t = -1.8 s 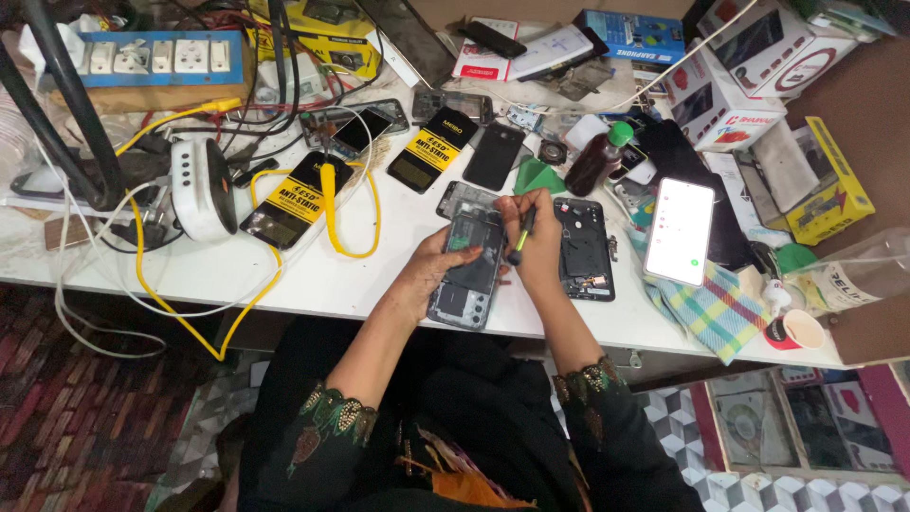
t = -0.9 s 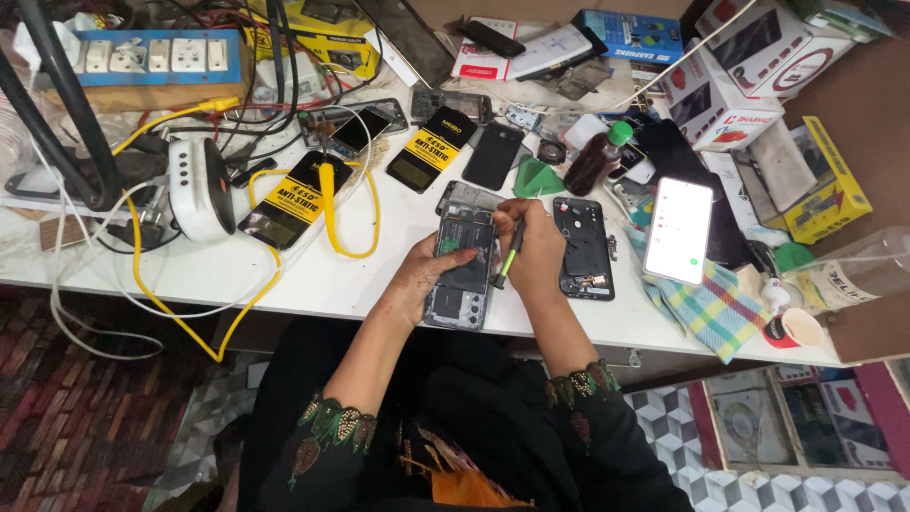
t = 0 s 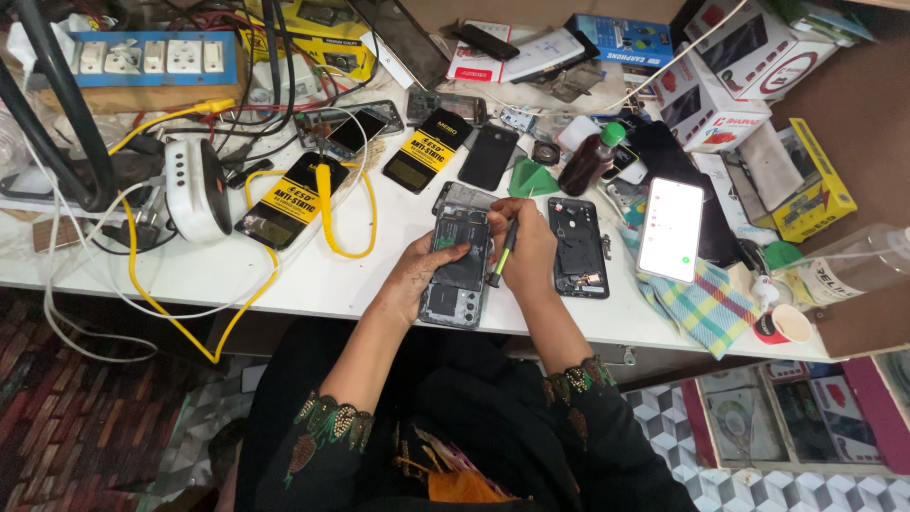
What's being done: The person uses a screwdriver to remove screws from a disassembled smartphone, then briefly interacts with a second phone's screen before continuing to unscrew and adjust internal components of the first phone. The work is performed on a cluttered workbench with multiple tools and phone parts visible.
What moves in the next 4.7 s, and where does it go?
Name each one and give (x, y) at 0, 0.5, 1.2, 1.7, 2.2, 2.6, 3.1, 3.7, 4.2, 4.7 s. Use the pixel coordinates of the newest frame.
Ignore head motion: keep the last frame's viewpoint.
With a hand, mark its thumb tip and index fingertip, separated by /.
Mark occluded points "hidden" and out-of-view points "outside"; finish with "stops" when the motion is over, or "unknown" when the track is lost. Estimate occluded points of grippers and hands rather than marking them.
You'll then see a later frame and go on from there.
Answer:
opened gray smartphone with exposed battery: (456, 267) (457, 268) (462, 276) (463, 281) stops
black and green screwdriver: (506, 249) (547, 236) (538, 222) (531, 235) (525, 236) (518, 240) stops
left hand: (467, 247)/(470, 236) (467, 248)/(476, 231) (478, 255)/(479, 234) (481, 261)/(478, 228) stops
right hand: (488, 210)/(504, 214) (528, 196)/(529, 200) (500, 205)/(502, 212) (490, 228)/(495, 223) (483, 237)/(490, 231) (477, 246)/(486, 239) stops

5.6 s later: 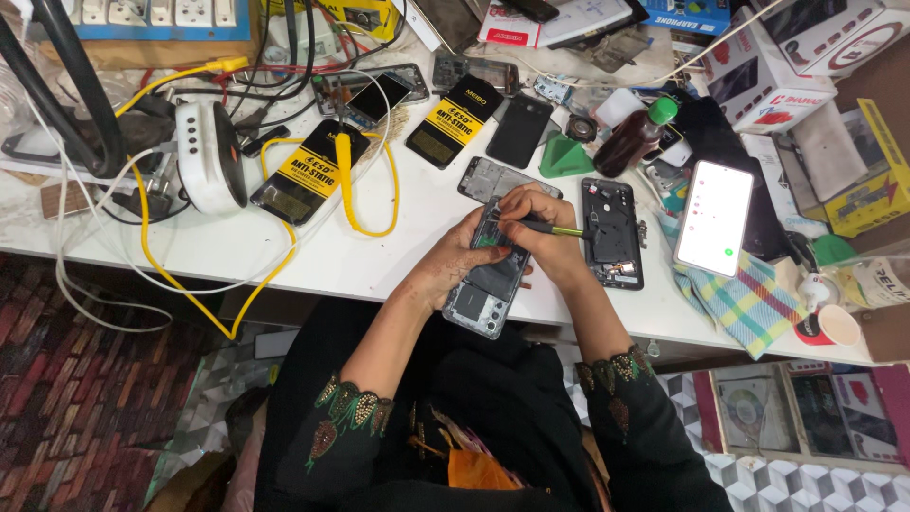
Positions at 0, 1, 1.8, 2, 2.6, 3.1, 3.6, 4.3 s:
black and green screwdriver: (549, 228) (551, 224) (550, 227) (550, 228) (552, 225) (550, 228) (530, 243) (516, 237)
right hand: (504, 231)/(510, 227) (504, 225)/(514, 223) (505, 228)/(513, 224) (503, 230)/(512, 227) (506, 225)/(514, 221) (504, 230)/(513, 227) (499, 231)/(488, 216) (505, 213)/(501, 196)

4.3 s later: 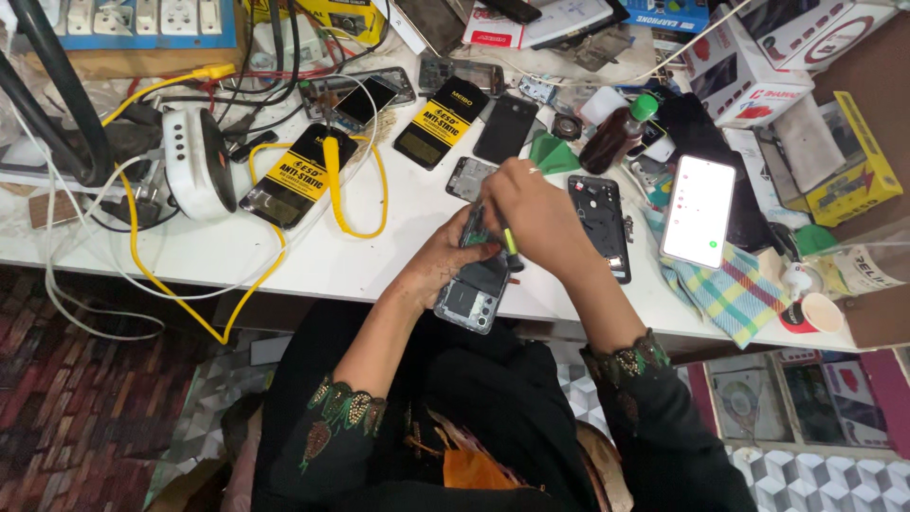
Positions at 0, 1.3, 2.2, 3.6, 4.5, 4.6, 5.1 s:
black and green screwdriver: (506, 233) (755, 237) (731, 266) (728, 273) (554, 220) (549, 217) (542, 230)
right hand: (495, 210)/(491, 194) (737, 198)/(739, 208) (715, 225)/(723, 225) (712, 228)/(709, 236) (512, 195)/(516, 210) (506, 196)/(507, 207) (501, 209)/(507, 204)

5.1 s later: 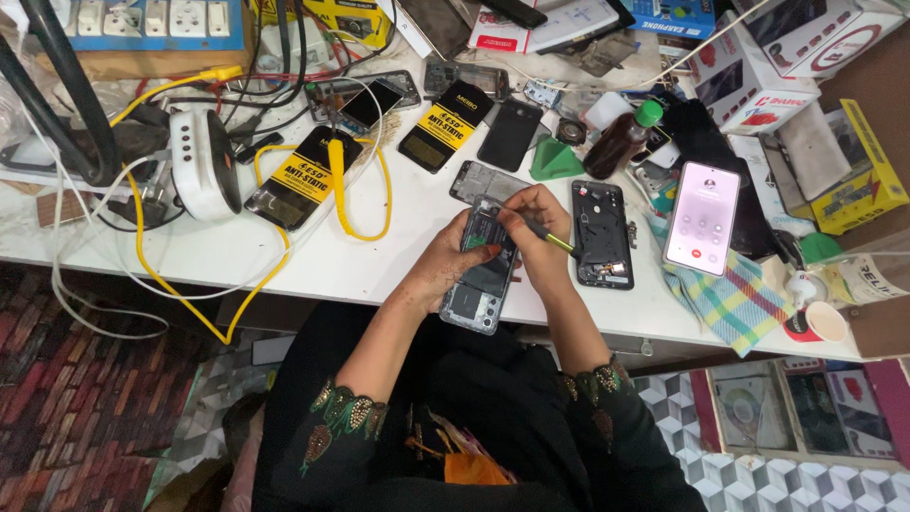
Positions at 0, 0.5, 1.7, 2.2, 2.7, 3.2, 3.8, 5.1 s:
right hand: (505, 214)/(511, 209) (501, 225)/(504, 223) (496, 233)/(499, 229) stops

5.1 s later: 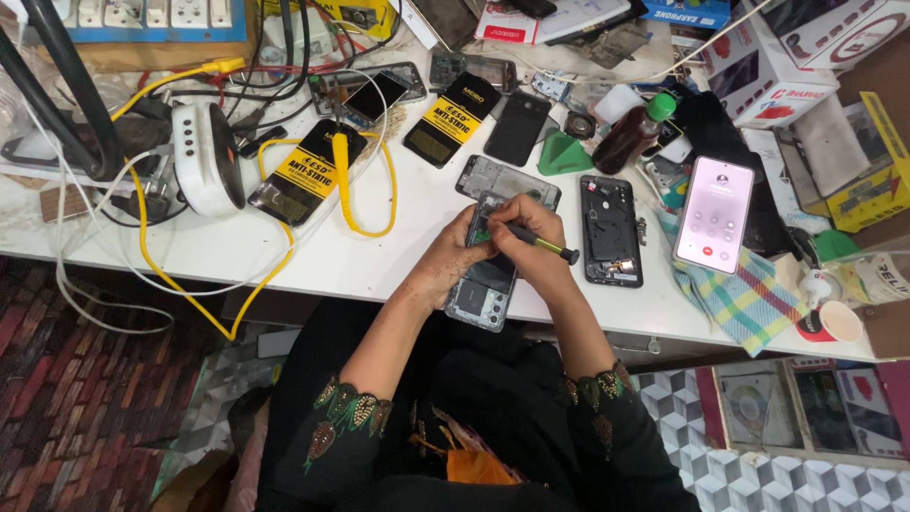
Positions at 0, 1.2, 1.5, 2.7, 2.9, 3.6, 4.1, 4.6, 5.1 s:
black and green screwdriver: (535, 239) (534, 239) (538, 238) (524, 238) (515, 243) (502, 236) (551, 208) (560, 216) (550, 231)
right hand: (494, 227)/(499, 225) (493, 228)/(496, 224) (496, 227)/(501, 223) (491, 227)/(480, 209) (500, 228)/(478, 213) (492, 216)/(488, 200) (526, 179)/(532, 179) (528, 186)/(546, 182) (533, 197)/(529, 188)

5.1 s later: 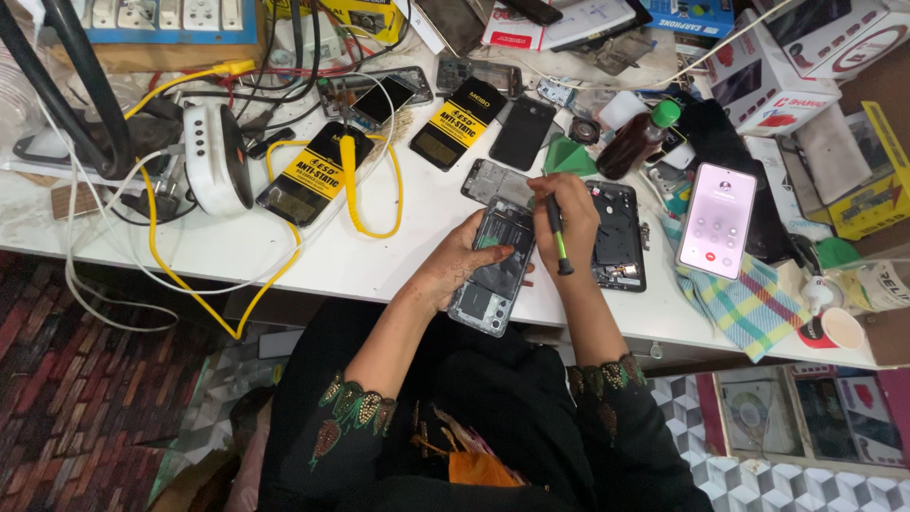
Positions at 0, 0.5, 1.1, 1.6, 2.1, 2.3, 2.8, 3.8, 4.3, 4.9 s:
right hand: (540, 198)/(537, 189) (544, 199)/(548, 191) (533, 195)/(542, 188) (527, 199)/(543, 191) (507, 231)/(512, 224) (504, 237)/(512, 233) (503, 242)/(513, 238) (502, 242)/(512, 239) (503, 244)/(511, 240) (507, 233)/(514, 229)

